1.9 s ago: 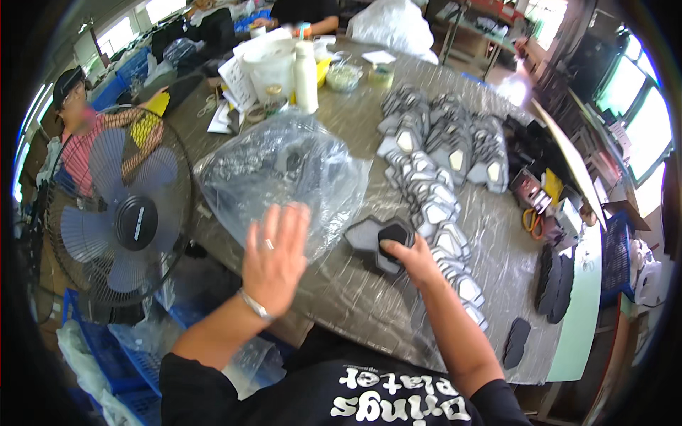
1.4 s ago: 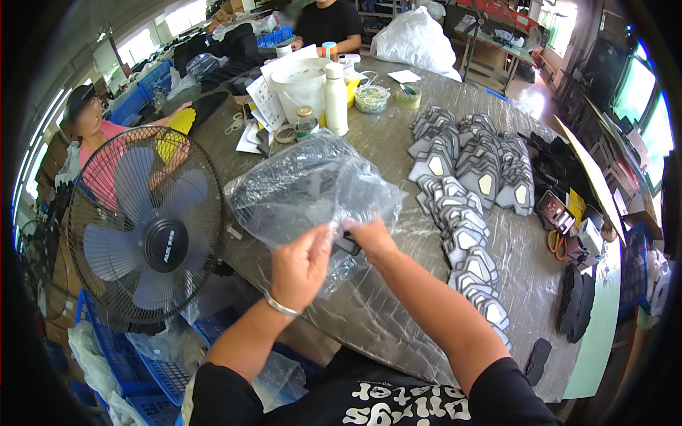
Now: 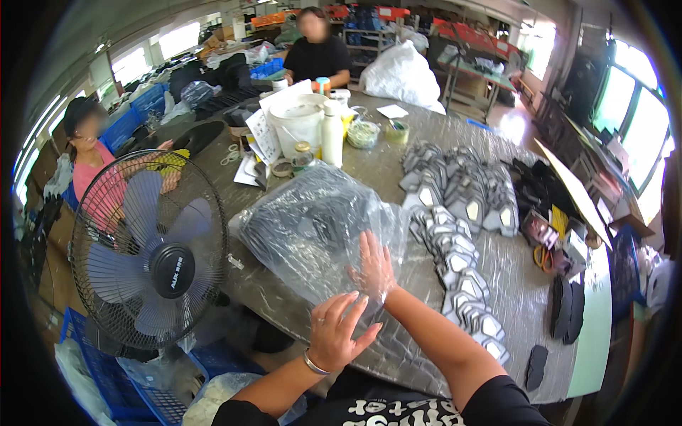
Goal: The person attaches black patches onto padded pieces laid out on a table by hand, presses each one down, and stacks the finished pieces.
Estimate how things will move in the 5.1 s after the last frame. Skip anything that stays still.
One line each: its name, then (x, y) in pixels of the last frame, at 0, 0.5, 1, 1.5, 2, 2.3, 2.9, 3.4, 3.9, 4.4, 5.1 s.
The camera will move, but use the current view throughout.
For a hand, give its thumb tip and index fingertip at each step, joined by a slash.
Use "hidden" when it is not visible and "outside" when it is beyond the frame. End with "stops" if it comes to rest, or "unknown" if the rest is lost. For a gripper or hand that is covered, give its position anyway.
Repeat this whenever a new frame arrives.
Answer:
black patch: hidden hidden hidden hidden (535, 352) (534, 356) (529, 362) (535, 374) (480, 375) (478, 364) (476, 364)
left hand: (376, 324)/(368, 300) (442, 364)/(451, 332) unknown
right hand: (348, 270)/(366, 235) (497, 371)/(507, 357) (491, 363)/(505, 348) (523, 371)/(530, 367) (526, 363)/(528, 363) (533, 367)/(538, 362) (539, 367)/(541, 366) (540, 381)/(541, 378) (487, 380)/(488, 381) (489, 365)/(484, 374) (487, 365)/(483, 373)

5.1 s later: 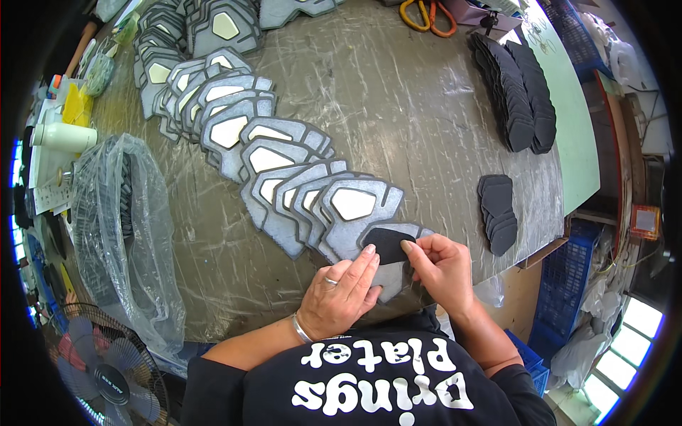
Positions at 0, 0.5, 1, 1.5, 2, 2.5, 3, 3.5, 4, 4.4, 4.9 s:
gray padded piece: (390, 257) (390, 257) (390, 257) (390, 257) (390, 257) (390, 257) (390, 257) (390, 257) (391, 276) (199, 261) (209, 269)
black patch: (388, 246) (386, 245) (380, 240) (385, 242) (383, 238) (385, 241) (381, 236) (381, 236) (397, 264) (192, 249) (200, 257)
left hand: (371, 287)/(377, 258) (367, 282)/(377, 252) (370, 280)/(379, 243) (373, 280)/(380, 243) (377, 277)/(380, 240) (377, 280)/(381, 240) (378, 280)/(378, 240) (371, 290)/(373, 251) (379, 286)/(365, 257) (198, 269)/(181, 252) (413, 261)/(426, 221)
right hand: (405, 243)/(408, 254) (406, 242)/(422, 247) (389, 276)/(392, 235) (400, 250)/(412, 234) (404, 240)/(412, 238) (403, 233)/(414, 240) (387, 272)/(385, 236) (398, 273)/(397, 248) (406, 267)/(413, 251) (478, 215)/(496, 195) (491, 195)/(503, 181)

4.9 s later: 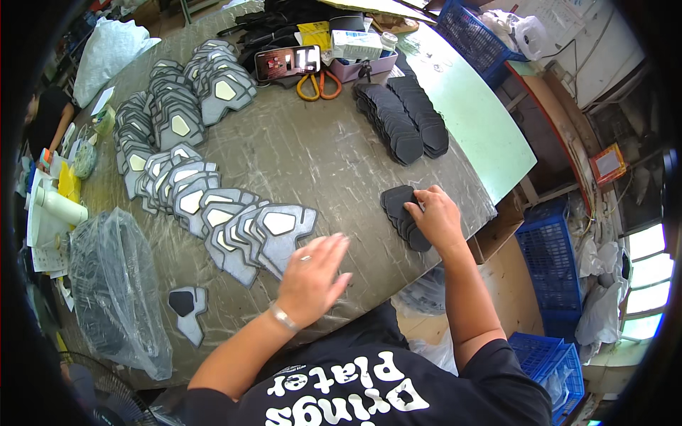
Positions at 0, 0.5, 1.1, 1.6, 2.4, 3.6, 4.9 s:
gray padded piece: (282, 232) (282, 232) (285, 232) (303, 253) (339, 284) (323, 281) (323, 281)
black patch: (399, 200) (407, 203) (381, 252) (367, 249) (380, 242) (341, 279) (316, 277)
left hand: (345, 276)/(341, 239) (401, 234)/(403, 185) (300, 245)/(272, 200) (321, 263)/(295, 226) (344, 294)/(336, 248) (256, 241)/(247, 226) (330, 321)/(323, 301)
right hand: (408, 207)/(416, 192) (415, 199)/(415, 195) (402, 241)/(401, 243) (388, 237)/(387, 239) (393, 234)/(391, 235) (357, 263)/(356, 265) (334, 268)/(340, 264)

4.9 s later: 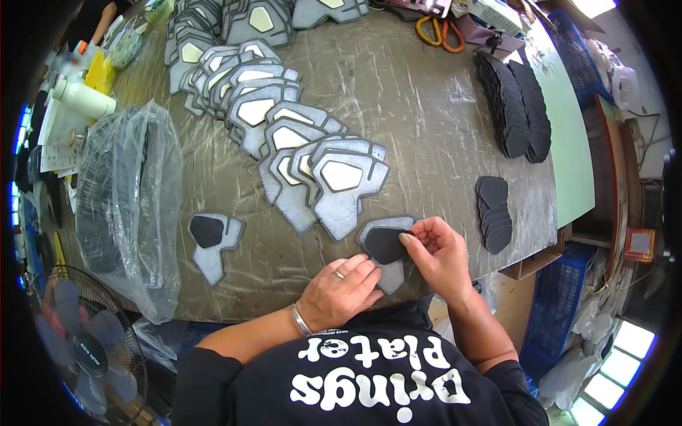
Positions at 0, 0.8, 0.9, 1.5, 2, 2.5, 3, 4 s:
gray padded piece: (388, 252) (388, 252) (388, 252) (388, 252) (388, 252) (388, 252) (390, 250) (215, 258)
black patch: (386, 245) (386, 242) (386, 241) (385, 236) (385, 236) (385, 236) (388, 236) (206, 249)
left hand: (375, 292)/(379, 270) (376, 287)/(376, 250) (376, 287)/(377, 249) (379, 282)/(380, 244) (375, 280)/(377, 238) (367, 280)/(370, 248) (372, 277)/(370, 243) (445, 220)/(466, 191)
right hand: (404, 238)/(411, 235) (402, 235)/(410, 232) (400, 235)/(410, 232) (388, 264)/(390, 237) (392, 284)/(392, 252) (389, 270)/(386, 249) (393, 234)/(400, 206) (494, 191)/(497, 190)

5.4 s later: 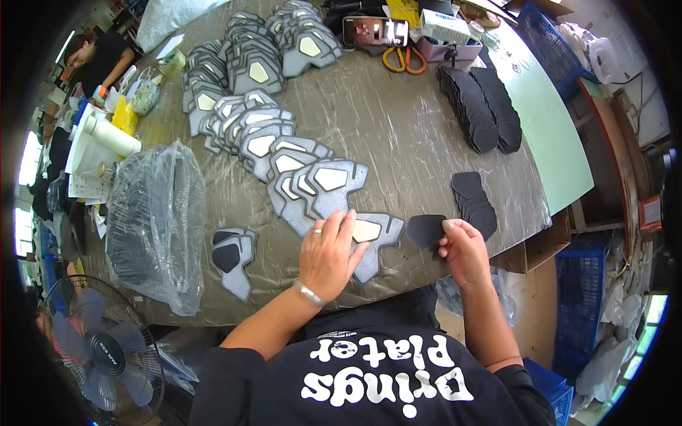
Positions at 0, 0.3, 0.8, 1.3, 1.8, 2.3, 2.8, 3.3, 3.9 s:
black patch: (427, 230) (386, 233) (368, 234) stops
left hand: (363, 245)/(355, 218) (369, 282)/(365, 260) (350, 268)/(350, 250) (350, 268)/(356, 250) (350, 270)/(362, 243) (352, 266)/(366, 234) (351, 264)/(366, 230) (346, 271)/(359, 249) (355, 270)/(357, 249)
right hand: (446, 225)/(442, 225) (405, 234)/(407, 234) (389, 237)/(394, 237) (391, 240)/(395, 242) (388, 238)/(393, 245) (383, 245)/(384, 230) (383, 277)/(379, 244) (383, 278)/(373, 253) (389, 271)/(373, 250)

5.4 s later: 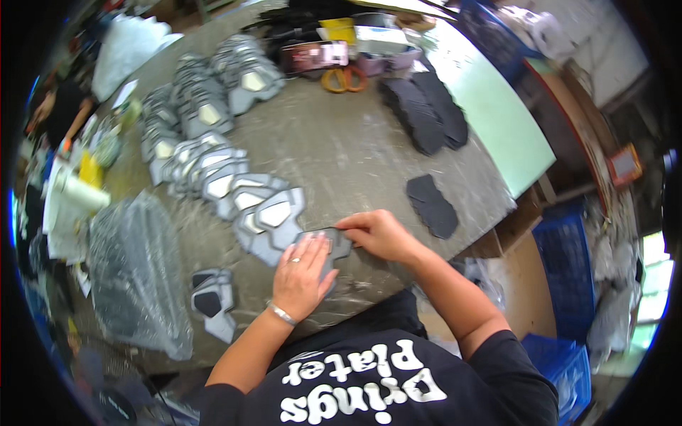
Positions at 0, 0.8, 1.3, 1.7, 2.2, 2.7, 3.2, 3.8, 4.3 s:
gray padded piece: (323, 251) (322, 252) (322, 252) (330, 251) (340, 256) stops
black patch: hidden (424, 189) (385, 183) (397, 221) (359, 255) (344, 255) (343, 255) stops
left hand: (332, 271)/(327, 237) (385, 267)/(389, 233) (425, 245)/(425, 212) (346, 277)/(334, 243) (338, 301)/(328, 275) (338, 297)/(325, 271) (338, 297)/(329, 269) (341, 298)/(332, 266) (342, 294)/(330, 263)
right hand: (349, 233)/(342, 223) (429, 185)/(439, 177) (402, 163)/(406, 168) (409, 217)/(417, 205) (371, 247)/(377, 210) (352, 242)/(354, 206) (351, 243)/(351, 205) (349, 244)/(349, 210) (347, 250)/(344, 225)

